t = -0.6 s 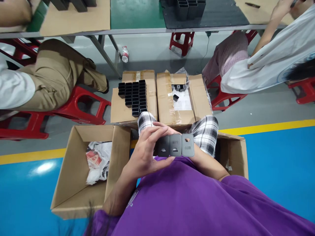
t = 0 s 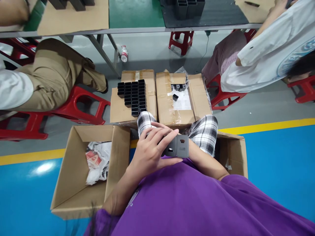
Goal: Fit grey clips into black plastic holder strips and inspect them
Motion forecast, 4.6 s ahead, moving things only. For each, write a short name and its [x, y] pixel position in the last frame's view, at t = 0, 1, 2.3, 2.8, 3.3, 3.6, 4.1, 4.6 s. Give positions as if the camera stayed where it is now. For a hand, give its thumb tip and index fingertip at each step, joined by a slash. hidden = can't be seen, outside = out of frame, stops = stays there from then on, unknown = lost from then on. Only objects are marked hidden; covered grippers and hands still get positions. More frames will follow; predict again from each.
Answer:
bunch of four black plastic shells: [172, 146] [171, 141] [128, 117] [125, 116] [129, 115] [132, 118] [134, 119] [134, 116]
left hand: [182, 159]/[178, 131] [176, 157]/[171, 128] [101, 124]/[131, 97] unknown
right hand: [154, 145]/[147, 125] [159, 142]/[150, 122] [145, 139]/[152, 108] [145, 142]/[152, 113] [147, 145]/[155, 116] [157, 139]/[159, 122] [170, 125]/[160, 118] [159, 146]/[148, 140]

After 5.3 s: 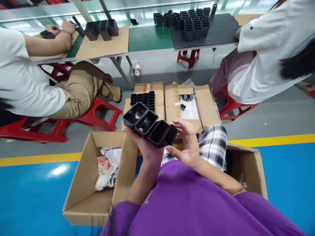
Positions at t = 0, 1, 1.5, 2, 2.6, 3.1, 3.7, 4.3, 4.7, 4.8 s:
bunch of four black plastic shells: [150, 125] [150, 126] [154, 128] [156, 128] [158, 130] [162, 134] [164, 133] stops
left hand: [123, 123]/[152, 119] [123, 122]/[150, 118] [128, 122]/[152, 115] [131, 120]/[155, 114] [133, 120]/[156, 116] [137, 121]/[161, 117] [141, 119]/[164, 119] stops
right hand: [166, 148]/[177, 123] [166, 148]/[170, 126] [164, 153]/[175, 130] [165, 152]/[175, 129] [182, 130]/[182, 122] [182, 132]/[180, 125] stops

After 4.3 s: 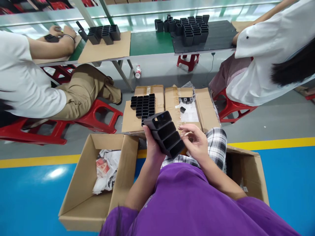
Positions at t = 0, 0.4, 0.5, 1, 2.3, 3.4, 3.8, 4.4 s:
right hand: [183, 135]/[179, 129] [183, 135]/[179, 129] [183, 135]/[179, 129] [183, 135]/[179, 130] [193, 137]/[197, 127] [190, 144]/[196, 126] [186, 146]/[193, 131] [185, 140]/[189, 131]

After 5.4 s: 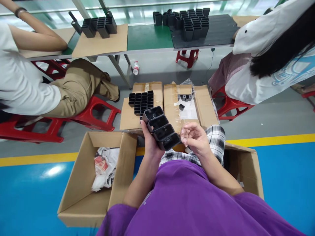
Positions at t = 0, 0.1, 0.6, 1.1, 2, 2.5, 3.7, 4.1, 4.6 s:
bunch of four black plastic shells: [160, 128] [160, 128] [160, 129] [159, 130] [155, 134] [156, 136] [146, 136] [128, 117] [130, 113]
right hand: [181, 141]/[184, 129] [181, 142]/[184, 129] [179, 141]/[181, 128] [177, 131]/[172, 124] [176, 142]/[166, 139] [176, 149]/[163, 151] [153, 141]/[146, 130] [130, 120]/[128, 112] [131, 117]/[128, 109]

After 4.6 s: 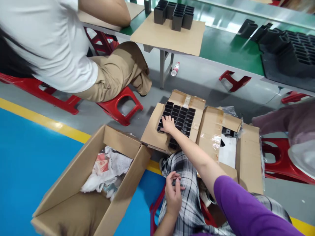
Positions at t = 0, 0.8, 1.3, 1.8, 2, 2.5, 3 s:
cardboard box of grey parts with paper liner: [228, 149] [225, 147] [222, 144] [219, 141] [219, 141] [221, 141] [221, 142]
left hand: [176, 178]/[175, 172] [190, 169]/[183, 164] [203, 143]/[209, 137] [201, 140]/[207, 137] [202, 141]/[208, 138] stops
right hand: [162, 129]/[162, 117] [208, 149]/[204, 144] [224, 137]/[222, 133] [237, 113]/[239, 107] [236, 109]/[237, 102] [211, 114]/[213, 108] [205, 112]/[209, 107]

